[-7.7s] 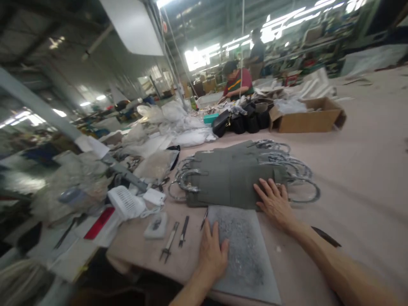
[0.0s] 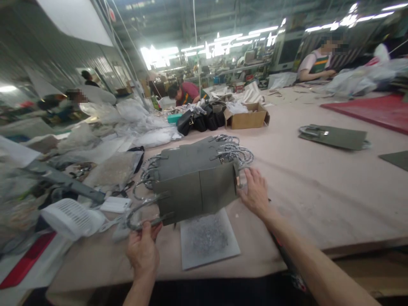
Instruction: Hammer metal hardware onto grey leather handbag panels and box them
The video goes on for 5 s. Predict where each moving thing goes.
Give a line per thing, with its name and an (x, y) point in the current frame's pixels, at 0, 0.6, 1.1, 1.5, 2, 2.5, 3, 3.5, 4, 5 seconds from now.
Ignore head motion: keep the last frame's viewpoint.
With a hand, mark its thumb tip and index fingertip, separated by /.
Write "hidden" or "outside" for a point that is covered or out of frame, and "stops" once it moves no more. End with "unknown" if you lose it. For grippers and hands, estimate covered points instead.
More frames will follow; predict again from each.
grey leather handbag panel with handles: (199, 192) (194, 191) (200, 148) (197, 157) (198, 204) stops
silver two-pronged punch: (140, 242) (140, 242) (140, 242) (140, 242) (140, 242) (140, 242) (140, 242) (140, 242) (140, 235) (169, 245)
left hand: (149, 219)/(149, 221) (124, 208)/(123, 211) (124, 100)/(138, 113) unknown
right hand: (240, 190)/(242, 172) (238, 188)/(235, 170) (230, 202)/(233, 189) (224, 212)/(228, 224) (216, 248)/(217, 264) (217, 246)/(214, 262) (213, 242)/(215, 260) (216, 252)/(221, 248) (207, 246)/(205, 227) (204, 249)/(203, 228)

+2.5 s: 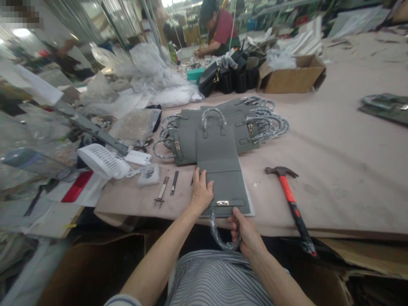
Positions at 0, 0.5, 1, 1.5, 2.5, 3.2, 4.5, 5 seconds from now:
silver two-pronged punch: (163, 191) (163, 191) (163, 191) (163, 185) (190, 198) (191, 203) (191, 200) (199, 199)
left hand: (211, 181)/(206, 170) (211, 180)/(206, 169) (208, 179)/(205, 169) (158, 184)/(160, 184) (196, 200)/(195, 197) (200, 202)/(201, 199) (201, 201)/(202, 201) (204, 202)/(207, 200)
right hand: (234, 207)/(230, 218) (232, 203)/(231, 217) (235, 211)/(238, 209) (224, 205)/(222, 190) (221, 207)/(221, 190) (221, 207)/(221, 189) (221, 208)/(222, 190) (246, 199)/(247, 189)

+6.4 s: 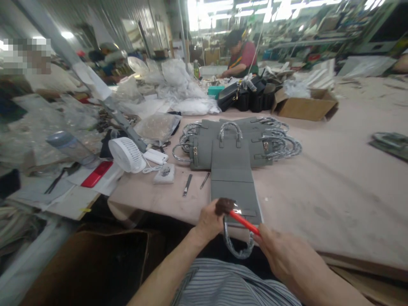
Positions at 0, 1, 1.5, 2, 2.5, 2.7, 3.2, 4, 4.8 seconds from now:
claw hammer with red and black handle: (254, 229) (271, 223) (283, 208) (290, 217) stops
silver two-pronged punch: hidden (218, 204) (219, 205) (222, 214) (221, 200) (238, 203) (240, 204) (245, 207) (246, 208)
left hand: (221, 211)/(226, 210) (219, 210)/(224, 207) (220, 210)/(224, 207) (222, 210)/(222, 208) (233, 206)/(231, 203) (248, 209)/(247, 206) (250, 210)/(249, 206) (253, 211)/(255, 209) (253, 212)/(256, 210)
right hand: (262, 237)/(267, 247) (271, 224)/(279, 235) (272, 211)/(274, 203) (245, 219)/(245, 206) (261, 220)/(261, 210) (261, 221)/(261, 213) (262, 222)/(262, 215) (263, 222)/(262, 215) (299, 232)/(297, 225)

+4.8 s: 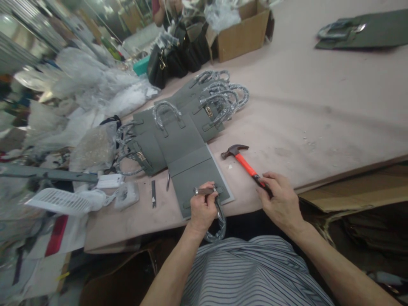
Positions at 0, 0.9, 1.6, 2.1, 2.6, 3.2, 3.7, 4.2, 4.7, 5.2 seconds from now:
claw hammer with red and black handle: (254, 174) (256, 167) (279, 205) (267, 185) (260, 173) stops
silver two-pronged punch: (205, 191) (214, 188) hidden hidden hidden (158, 189) (165, 189) (164, 197) stops
left hand: (213, 192)/(215, 189) (217, 192)/(220, 188) (224, 191)/(226, 190) unknown
right hand: (260, 187)/(257, 181) (251, 172)/(257, 185) (282, 221)/(292, 236) unknown

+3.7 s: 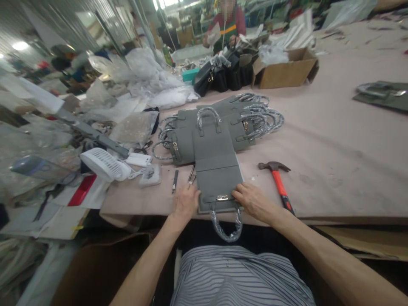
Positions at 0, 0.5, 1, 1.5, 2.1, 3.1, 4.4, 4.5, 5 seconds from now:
dark flat metal chisel: (175, 181) (175, 181) (175, 181) (175, 179) (174, 177) (210, 195) stops
left hand: (198, 191)/(197, 191) (212, 202)/(217, 204) (205, 209)/(214, 210) (178, 188)/(179, 185) (177, 181)/(174, 183) (212, 195)/(213, 191) (215, 196)/(218, 194) stops
right hand: (240, 197)/(236, 199) (243, 200)/(239, 204) (246, 203)/(235, 203) (236, 193)/(232, 191) (236, 193)/(232, 191) (238, 194)/(232, 191) (238, 194)/(233, 191) (238, 194)/(233, 192) (248, 196)/(244, 193)

